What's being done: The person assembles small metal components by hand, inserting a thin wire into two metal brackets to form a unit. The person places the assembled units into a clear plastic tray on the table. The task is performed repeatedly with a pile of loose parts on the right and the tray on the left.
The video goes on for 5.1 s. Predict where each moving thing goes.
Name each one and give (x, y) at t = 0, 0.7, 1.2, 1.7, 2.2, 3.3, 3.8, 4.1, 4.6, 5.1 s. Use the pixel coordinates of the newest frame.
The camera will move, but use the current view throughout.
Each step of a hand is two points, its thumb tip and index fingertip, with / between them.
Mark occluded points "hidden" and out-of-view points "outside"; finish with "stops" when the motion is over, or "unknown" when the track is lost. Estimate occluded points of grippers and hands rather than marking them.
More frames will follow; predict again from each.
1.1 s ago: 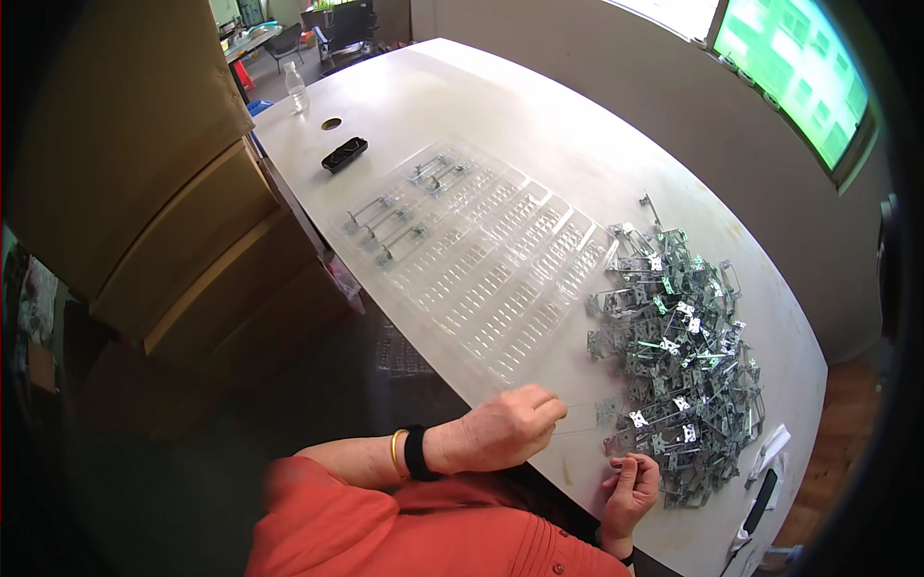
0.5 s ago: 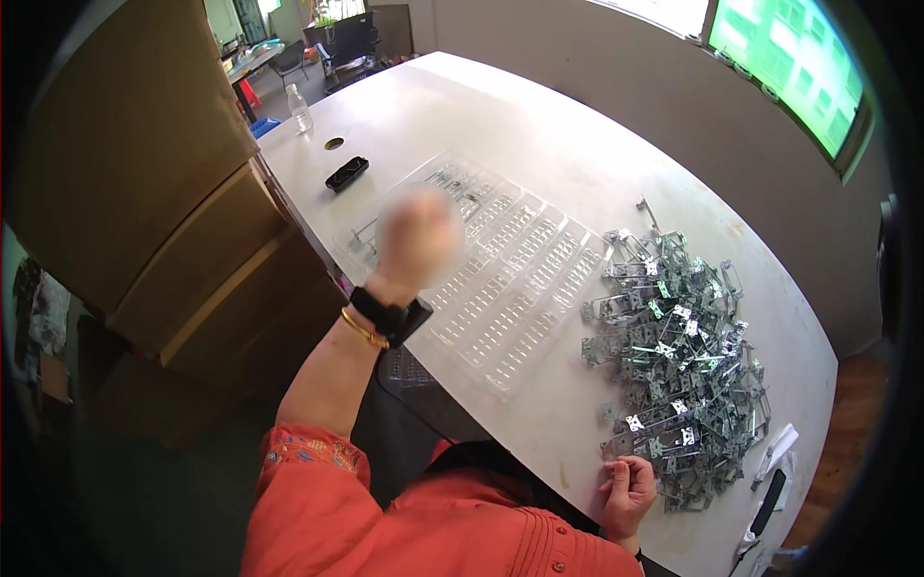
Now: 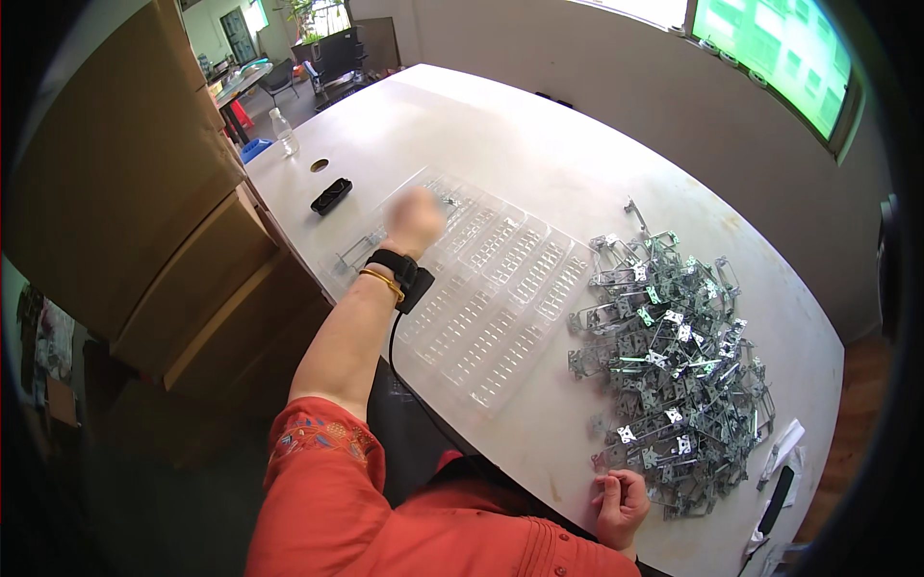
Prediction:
left hand: (428, 214)/(429, 211) (436, 217)/(436, 211) (439, 222)/(438, 216) (440, 223)/(438, 218) (363, 237)/(372, 226) (388, 292)/(385, 290) (389, 287)/(384, 291) (388, 288)/(385, 292) (388, 290)/(385, 281) (479, 396)/(490, 384)

